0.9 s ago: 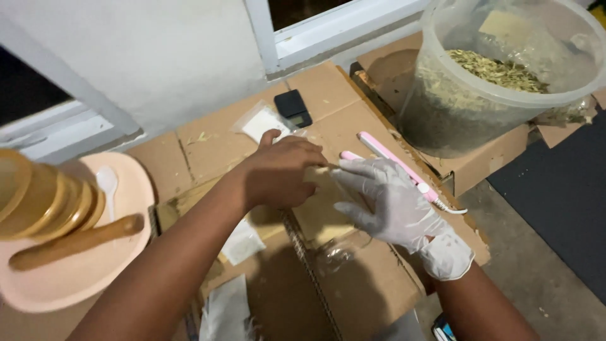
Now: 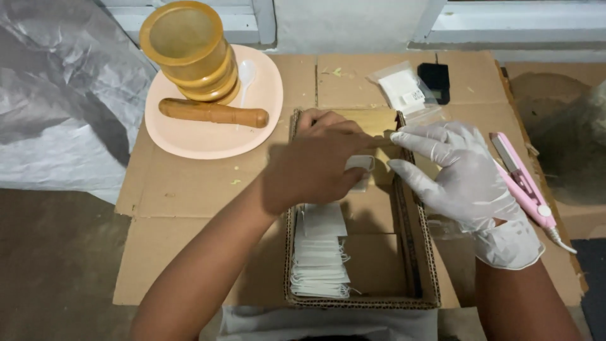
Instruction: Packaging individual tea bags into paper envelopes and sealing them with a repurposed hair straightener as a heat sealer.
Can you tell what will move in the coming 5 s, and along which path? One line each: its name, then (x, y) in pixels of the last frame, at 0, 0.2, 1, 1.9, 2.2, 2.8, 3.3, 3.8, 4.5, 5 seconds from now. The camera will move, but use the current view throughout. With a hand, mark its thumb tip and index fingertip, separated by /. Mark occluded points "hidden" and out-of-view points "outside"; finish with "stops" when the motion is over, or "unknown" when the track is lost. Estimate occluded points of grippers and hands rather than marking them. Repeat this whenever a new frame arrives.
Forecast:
small bunch of tan paper envelopes: (379, 152) (397, 158) (441, 163) (445, 162) (454, 139) (390, 143) (470, 135) (436, 164) (455, 142) (379, 118)
left hand: (366, 171)/(389, 145) (384, 170)/(404, 152) (432, 178)/(431, 137) (440, 137)/(439, 130) (442, 117)/(438, 105) (371, 164)/(366, 132) (429, 121)/(439, 109) (412, 132)/(422, 130) (428, 108)/(417, 112) (331, 153)/(316, 136)
right hand: (396, 166)/(395, 139) (420, 162)/(418, 145) (426, 183)/(439, 154) (444, 171)/(463, 147) (462, 161)/(473, 141) (419, 146)/(434, 109) (492, 154)/(510, 139) (455, 183)/(464, 192) (474, 169)/(483, 158) (420, 109)/(441, 81)

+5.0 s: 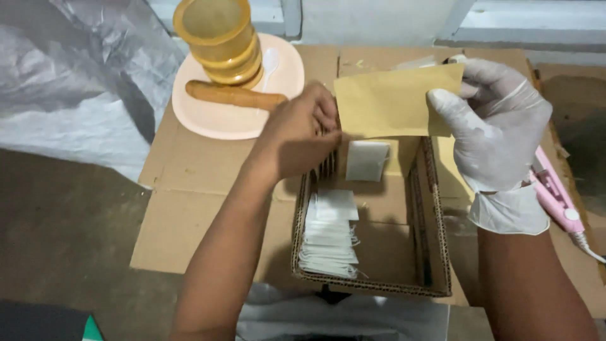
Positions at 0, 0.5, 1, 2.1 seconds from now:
small bunch of tan paper envelopes: (396, 101) (391, 144) (382, 143) (376, 143)
left hand: (345, 135)/(332, 117) (388, 159)/(388, 125) (381, 147)/(378, 124) (375, 128)/(365, 109)
right hand: (438, 94)/(461, 66) (389, 141)/(394, 92) (390, 139)/(403, 89) (392, 136)/(406, 94)

